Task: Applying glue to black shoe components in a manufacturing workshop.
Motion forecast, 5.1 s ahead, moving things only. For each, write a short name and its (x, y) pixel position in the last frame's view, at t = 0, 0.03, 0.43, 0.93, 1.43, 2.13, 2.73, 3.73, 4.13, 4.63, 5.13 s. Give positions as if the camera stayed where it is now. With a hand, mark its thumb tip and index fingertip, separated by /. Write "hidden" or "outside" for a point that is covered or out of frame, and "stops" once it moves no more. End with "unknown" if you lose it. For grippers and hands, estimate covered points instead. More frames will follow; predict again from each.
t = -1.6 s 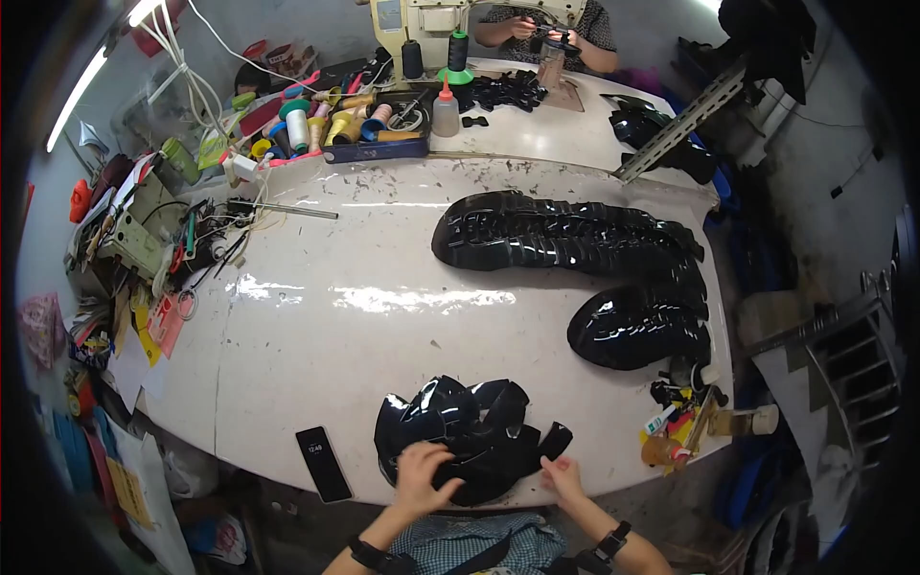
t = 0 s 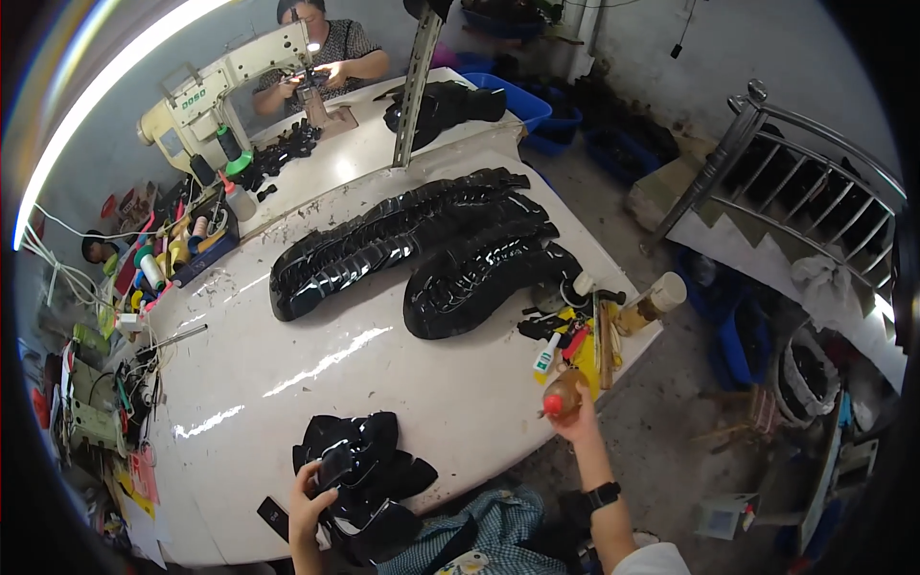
amber glue bottle with red nozzle: (565, 394) (569, 397) (583, 401) (542, 415) (539, 434) (530, 426) (539, 450) (551, 455) (521, 461) (527, 464) (540, 467)
glossy black U-shaped shoe upper: (352, 503) (352, 506) (368, 516) (297, 533) (291, 551) (290, 552) (286, 548) (276, 541) stops
left hand: (333, 494)/(320, 465) (338, 495)/(327, 465) (390, 500)/(390, 466) (390, 520)/(385, 465) (394, 534)/(387, 479) (393, 536)/(386, 481) (389, 536)/(382, 482) (361, 496)/(342, 439) unknown
right hand: (579, 383)/(559, 383) (583, 384)/(565, 382) (604, 420)/(584, 366) (570, 438)/(547, 364) (559, 463)/(545, 378) (546, 458)/(540, 375) (544, 486)/(546, 398) (585, 475)/(544, 408) (524, 490)/(528, 411) (533, 494)/(531, 418) (544, 495)/(542, 425)

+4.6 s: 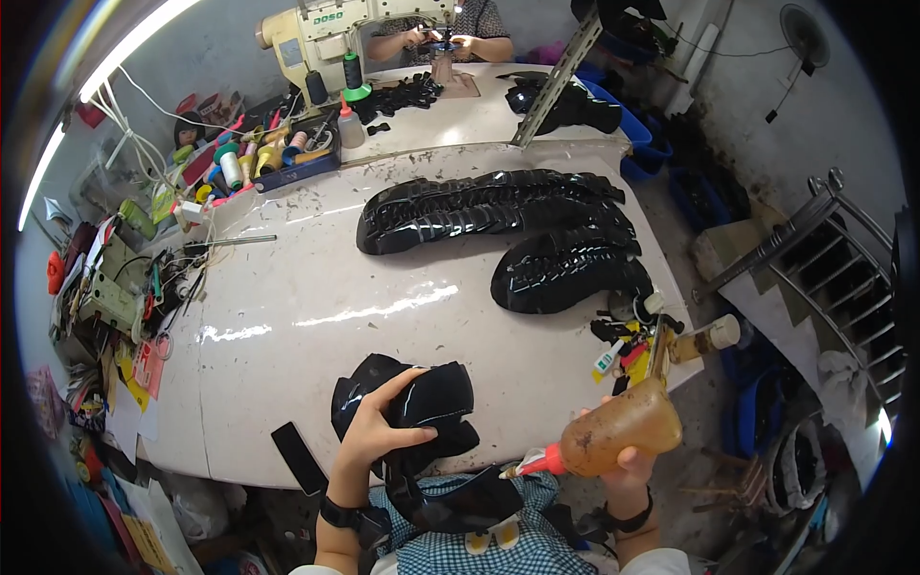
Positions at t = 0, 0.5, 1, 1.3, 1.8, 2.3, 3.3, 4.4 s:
amber glue bottle with red nozzle: (618, 430) (624, 437) (626, 444) (644, 430) (683, 430) (644, 389) (641, 374) (640, 401)
glossy black U-shaped shoe upper: (411, 464) (409, 463) (424, 454) (456, 433) (530, 397) stops
glossy black U-shaped shoe upper: hidden hidden hidden hidden (375, 411) (382, 415) (452, 465) (447, 465)
right hand: (620, 456)/(624, 393) (624, 462)/(628, 402) (626, 467)/(629, 406) (673, 430)/(644, 401) (704, 421)/(683, 409) (671, 376)/(643, 368) (659, 388)/(648, 344) (648, 424)/(648, 367)

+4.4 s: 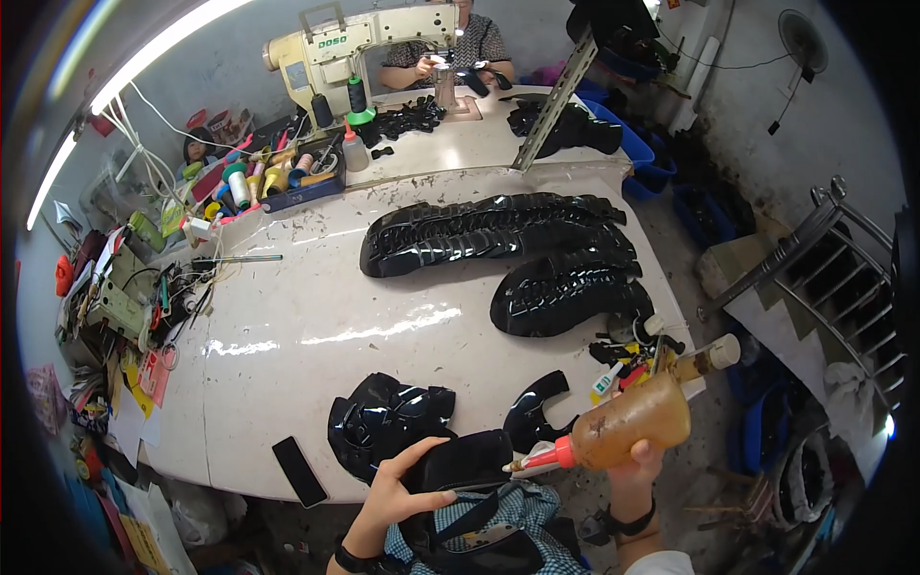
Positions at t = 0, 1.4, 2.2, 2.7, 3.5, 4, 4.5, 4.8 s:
amber glue bottle with red nozzle: (628, 424) (603, 429) (615, 446) (618, 456) (697, 464) (700, 467) (675, 435) (651, 418)
glossy black U-shaped shoe upper: (436, 482) (401, 476) (395, 474) (395, 472) (515, 424) (526, 423) stops
left hand: (455, 496)/(446, 442) (418, 449)/(404, 397) (411, 445)/(402, 395) (407, 443)/(396, 394) (522, 419)/(509, 394) (521, 418)/(501, 394) (378, 564)/(381, 570) outside
right hand: (635, 447)/(637, 389) (613, 446)/(612, 396) (621, 464)/(624, 412) (623, 475)/(625, 422) (724, 459)/(707, 445) (726, 464)/(705, 453) (702, 426)/(676, 418) (679, 407)/(651, 400)

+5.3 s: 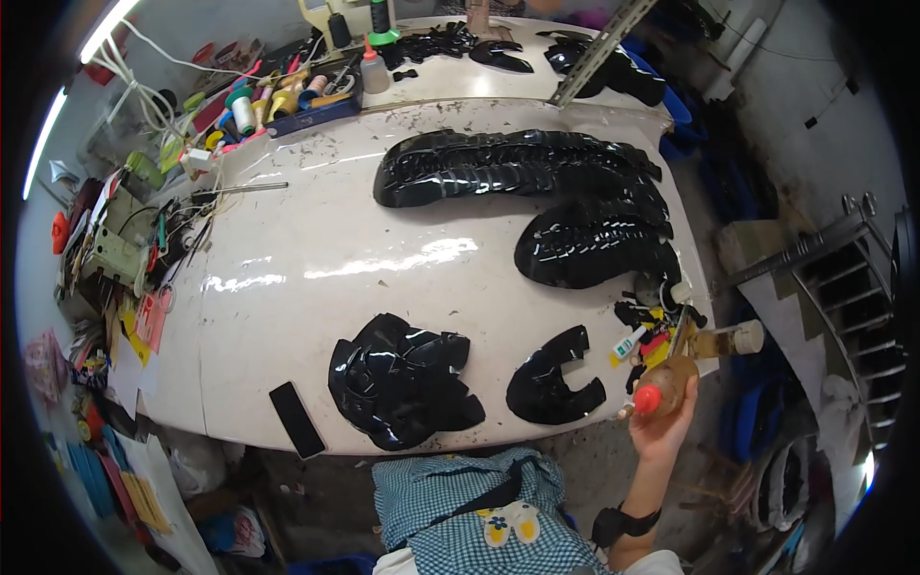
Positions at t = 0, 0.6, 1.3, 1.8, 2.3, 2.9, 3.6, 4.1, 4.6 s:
amber glue bottle with red nozzle: (663, 388) (635, 363) (661, 364) (674, 376) (665, 374) (668, 383) (662, 410) (648, 427) (669, 402)
glossy black U-shaped shoe upper: hidden (372, 378) (387, 379) (399, 367) (451, 436) (446, 448) (439, 450) (435, 448) (408, 437)
left hand: (368, 570)/(378, 564) outside/(406, 563) (414, 349)/(377, 343) (418, 352)/(400, 315) (482, 446)/(491, 384) (467, 464)/(483, 397) (462, 470)/(476, 404) (459, 468)/(472, 402) (441, 407)/(434, 345)
right hand: (698, 378)/(665, 367) (669, 352)/(637, 343) (689, 361)/(660, 346) (705, 379)/(679, 352) (683, 392)/(678, 343) (677, 408)/(683, 355) (671, 439)/(681, 370) (651, 459)/(670, 388) (700, 425)/(681, 366)

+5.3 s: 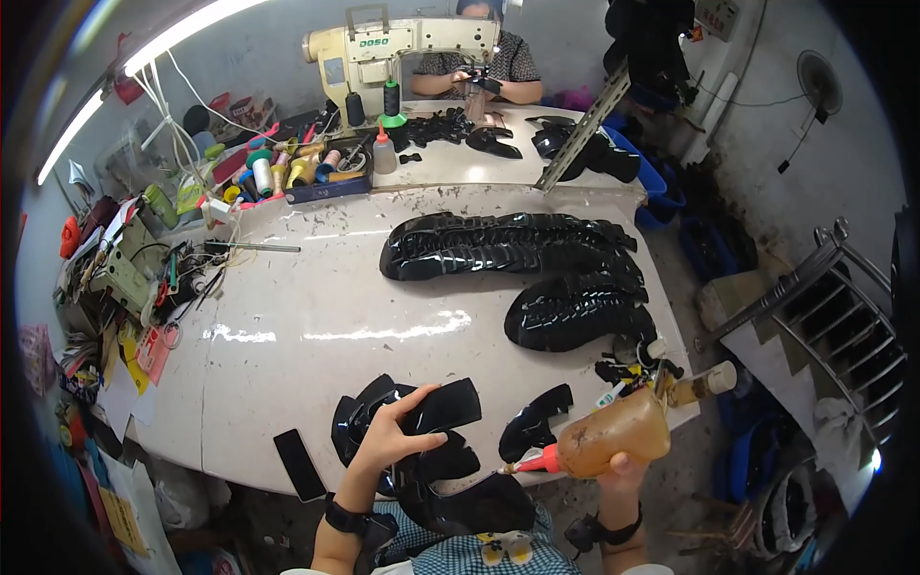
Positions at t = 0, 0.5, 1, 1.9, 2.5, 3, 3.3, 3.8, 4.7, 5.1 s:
amber glue bottle with red nozzle: (612, 437) (626, 448) (632, 466) (721, 493) (685, 453) (647, 429) (638, 428) (623, 419) (616, 402) (618, 416)
glossy black U-shaped shoe upper: (413, 471) (415, 468) (426, 465) (531, 435) (522, 433) stops
glossy black U-shaped shoe upper: hidden hidden hidden hidden (392, 434) (359, 438) (349, 433) (432, 472) (441, 467) (440, 465)
left hand: (445, 438)/(439, 388) (443, 435)/(439, 387) (451, 436)/(446, 388) (536, 428)/(531, 399) (415, 439)/(383, 412) (353, 431)/(326, 423) (351, 428)/(329, 407) (454, 491)/(455, 439) (464, 488)/(466, 437) (464, 486)/(465, 436)
right hand: (612, 458)/(629, 402) (628, 470)/(640, 418) (632, 485)/(654, 428) (741, 498)/(731, 479) (710, 452)/(694, 436) (676, 426)/(654, 409) (672, 427)/(648, 405) (643, 431)/(634, 393) (625, 417)/(630, 380) (629, 431)/(630, 392)

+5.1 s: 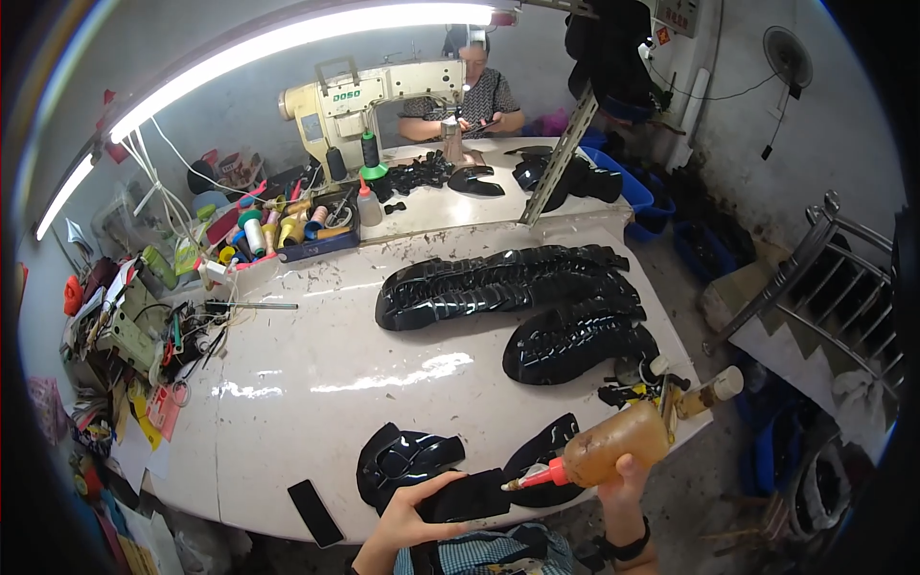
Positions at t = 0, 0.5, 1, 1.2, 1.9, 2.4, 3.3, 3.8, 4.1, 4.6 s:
amber glue bottle with red nozzle: (614, 446) (608, 470) (635, 456) (614, 471) (608, 475) (616, 483) (707, 455) (705, 483) (694, 467) (638, 447)
glossy black U-shaped shoe upper: (443, 507) (442, 508) (420, 511) (417, 512) (414, 510) (413, 508) (473, 488) (530, 471) stops
left hand: (467, 526)/(465, 479) (466, 527)/(462, 477) (443, 486)/(435, 441) (440, 483)/(431, 438) (439, 482)/(430, 437) (434, 478)/(425, 435) (490, 468)/(479, 439) (534, 458)/(520, 432) (492, 456)/(473, 438) (384, 459)/(359, 449)
right hand: (625, 460)/(625, 420) (618, 486)/(619, 439) (663, 465)/(646, 425) (630, 485)/(619, 441) (616, 488)/(619, 446) (627, 493)/(628, 455) (726, 455)/(714, 439) (729, 480)/(715, 466) (720, 461)/(702, 449) (671, 438)/(644, 423)

